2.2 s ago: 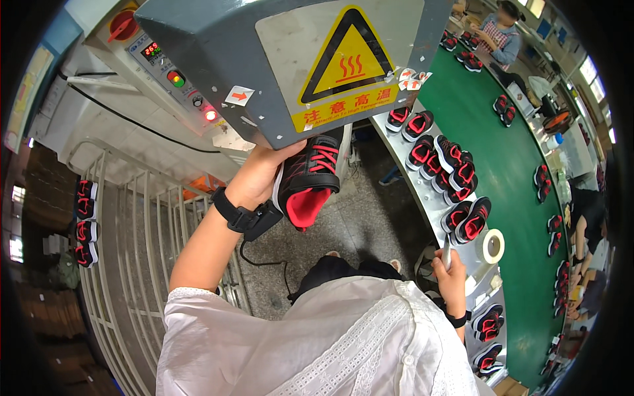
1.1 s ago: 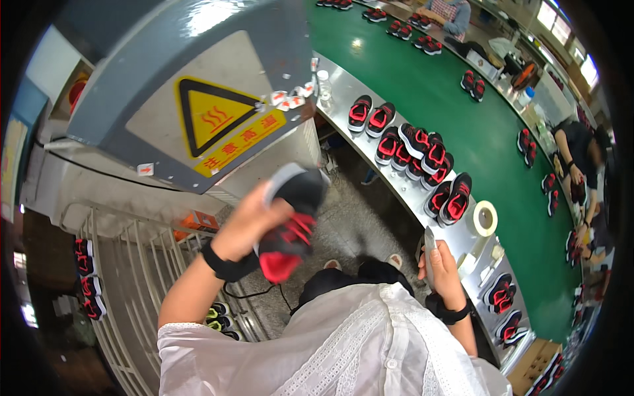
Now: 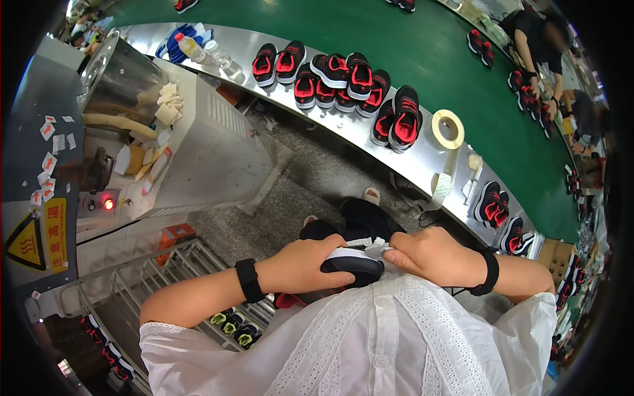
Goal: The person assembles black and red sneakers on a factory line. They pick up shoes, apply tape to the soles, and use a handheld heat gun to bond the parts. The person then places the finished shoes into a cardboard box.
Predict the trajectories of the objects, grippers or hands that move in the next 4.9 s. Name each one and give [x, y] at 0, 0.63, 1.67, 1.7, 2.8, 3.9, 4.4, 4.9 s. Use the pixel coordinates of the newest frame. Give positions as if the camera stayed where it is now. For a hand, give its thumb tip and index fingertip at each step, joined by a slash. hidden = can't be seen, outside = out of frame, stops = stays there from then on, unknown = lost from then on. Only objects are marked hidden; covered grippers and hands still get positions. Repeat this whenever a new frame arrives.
black and red sneaker: [332, 270] [336, 275] [341, 272] [341, 272] [344, 228] [359, 102] [382, 86] hidden
metal scraper knife: [380, 252] [379, 260] [384, 254] [384, 254] [446, 222] [411, 147] [431, 165] hidden
left hand: [350, 281]/[342, 252] [355, 283]/[343, 259] [362, 280]/[343, 257] [362, 281]/[344, 257] [357, 217]/[353, 202] [366, 90]/[358, 77] [382, 122]/[367, 90] [559, 231]/[570, 225]
right hand: [388, 257]/[404, 252] [385, 270]/[407, 258] [390, 261]/[411, 253] [390, 261]/[411, 253] [436, 227]/[439, 232] [411, 154]/[409, 154] [461, 190]/[464, 188] [561, 296]/[563, 302]

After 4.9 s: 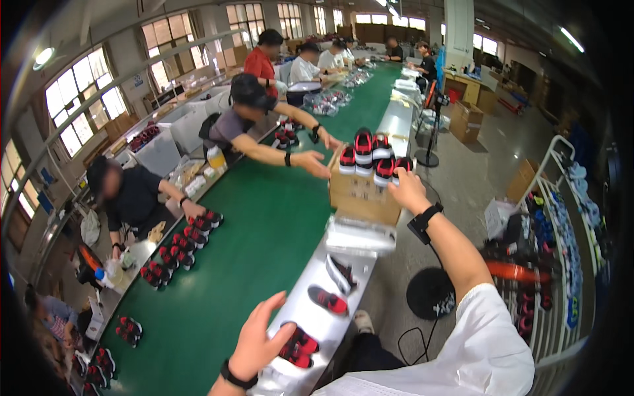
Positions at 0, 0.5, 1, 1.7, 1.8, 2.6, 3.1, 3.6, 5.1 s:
bunch of black and red sneakers: [374, 158] [369, 173] [371, 168] [370, 165] [367, 163] [336, 176] [330, 182] [327, 185] [353, 240]
left hand: [290, 327]/[281, 294] [339, 148]/[344, 160] [350, 152]/[344, 158] [336, 164]/[348, 167] [330, 166]/[342, 169] [286, 192]/[302, 193] [276, 205]/[290, 204] [272, 214]/[282, 212] [325, 236]/[331, 244]
right hand: [390, 185]/[397, 173] [397, 174]/[410, 179] [398, 162]/[405, 170] [395, 159]/[397, 157] [392, 156]/[394, 152] [362, 175]/[363, 164] [354, 182]/[355, 168] [351, 185]/[350, 173] [378, 249]/[382, 236]

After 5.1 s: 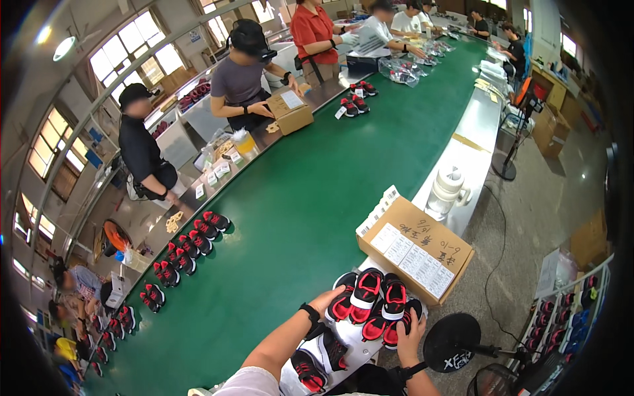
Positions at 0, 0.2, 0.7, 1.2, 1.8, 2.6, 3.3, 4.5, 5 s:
left hand: [344, 286]/[352, 292] [346, 284]/[345, 290] [338, 282]/[342, 285] [341, 281]/[342, 286] [332, 287]/[332, 289] [310, 301]/[310, 298] [304, 310]/[308, 308] outside outside
right hand: [398, 327]/[413, 311] [411, 324]/[424, 311] [399, 320]/[408, 304] [441, 303]/[448, 295] [457, 281]/[457, 276] [461, 277]/[454, 275] [469, 293]/[464, 291] outside outside

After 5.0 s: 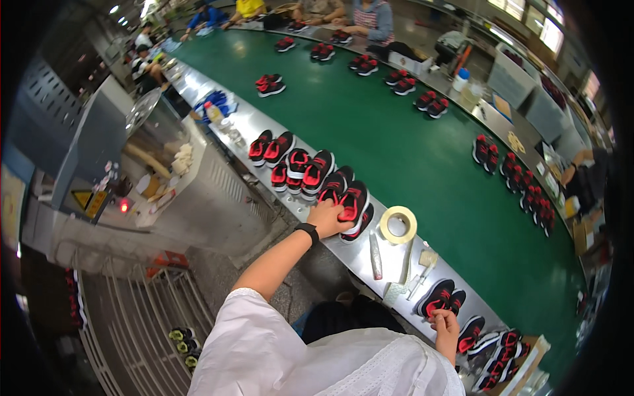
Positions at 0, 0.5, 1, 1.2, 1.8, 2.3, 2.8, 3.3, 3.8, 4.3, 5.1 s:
black and red sneaker: [332, 191] [238, 261] [141, 280] [84, 309] [70, 349] [65, 313] stops
black and red sneaker: [354, 206] [263, 276] [147, 276] [85, 300] [68, 335] [63, 303] stops
black and red sneaker: [317, 172] [317, 172] [317, 172] [317, 172] [317, 172] [317, 172] [317, 172] [337, 188] [352, 206] [347, 214] [292, 238]
black and red sneaker: [297, 165] [297, 165] [297, 165] [297, 165] [297, 165] [297, 165] [298, 169] [304, 180] [330, 180] [324, 183] [324, 183]
left hand: [349, 225]/[337, 217] [238, 265]/[259, 255] [183, 279]/[191, 273] [137, 300]/[135, 297] [98, 341]/[91, 342] [239, 270]/[236, 260] [293, 167]/[284, 167] [298, 191]/[309, 182] [324, 192]/[324, 172] [346, 227]/[353, 198] [279, 220]/[292, 222]
right hand: [439, 315]/[434, 315] [412, 269]/[406, 272] [321, 267]/[320, 274] [264, 267]/[268, 266] [250, 263]/[243, 259] [267, 258]/[269, 254] [322, 197]/[330, 198] [339, 208]/[341, 191] [352, 229]/[361, 213] [359, 213]/[361, 212] [425, 249]/[425, 250]

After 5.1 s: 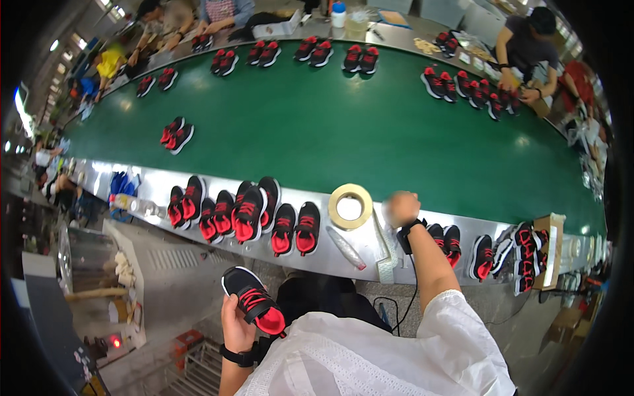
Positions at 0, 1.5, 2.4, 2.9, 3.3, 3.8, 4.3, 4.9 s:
black and red sneaker: [254, 300] [139, 365] [138, 366] [208, 361] [282, 342] [304, 376] [312, 374] [321, 368]
metal scraper knife: [347, 248] hidden hidden hidden [342, 309] [339, 376] [338, 369] [342, 364]
left hand: [230, 294]/[243, 283] [121, 352]/[120, 342] [120, 356]/[117, 346] [159, 345]/[171, 339] [262, 351]/[269, 333] [317, 379]/[312, 356] [324, 378]/[316, 357] [332, 375]/[323, 354]
right hand: [392, 203]/[392, 203] [362, 239]/[366, 232] [356, 244]/[361, 236] [333, 249]/[339, 242] [341, 305]/[339, 306] [344, 375]/[355, 369] [348, 368]/[362, 363] [351, 370]/[367, 364]

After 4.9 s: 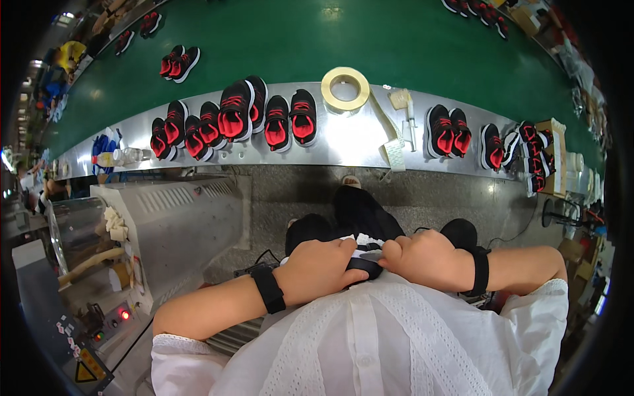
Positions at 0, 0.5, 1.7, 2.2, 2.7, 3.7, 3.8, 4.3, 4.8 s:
black and red sneaker: [349, 265] [380, 238] [346, 234] [325, 190] [300, 132] [262, 128] [248, 137] [231, 307] outside
black and red sneaker: [236, 110] [236, 110] [236, 110] [236, 110] [236, 110] [213, 158] [208, 177] [241, 317] outside
metal scraper knife: [374, 255] [404, 222] [397, 203] [388, 204] [347, 189] [307, 152] [323, 177] [231, 264] [217, 276]
left hand: [363, 278]/[345, 252] [396, 250]/[376, 226] [365, 247]/[346, 220] [326, 154]/[334, 163] [295, 135]/[297, 116] [264, 194]/[268, 167] [265, 199]/[264, 172] [244, 312]/[236, 308] outside
right hand: [383, 267]/[401, 257] [412, 228]/[427, 220] [397, 212]/[410, 208] [369, 228]/[381, 181] [330, 155]/[317, 156] [282, 160]/[299, 134] [277, 155]/[282, 146] [235, 277]/[239, 272] [219, 299]/[217, 266]

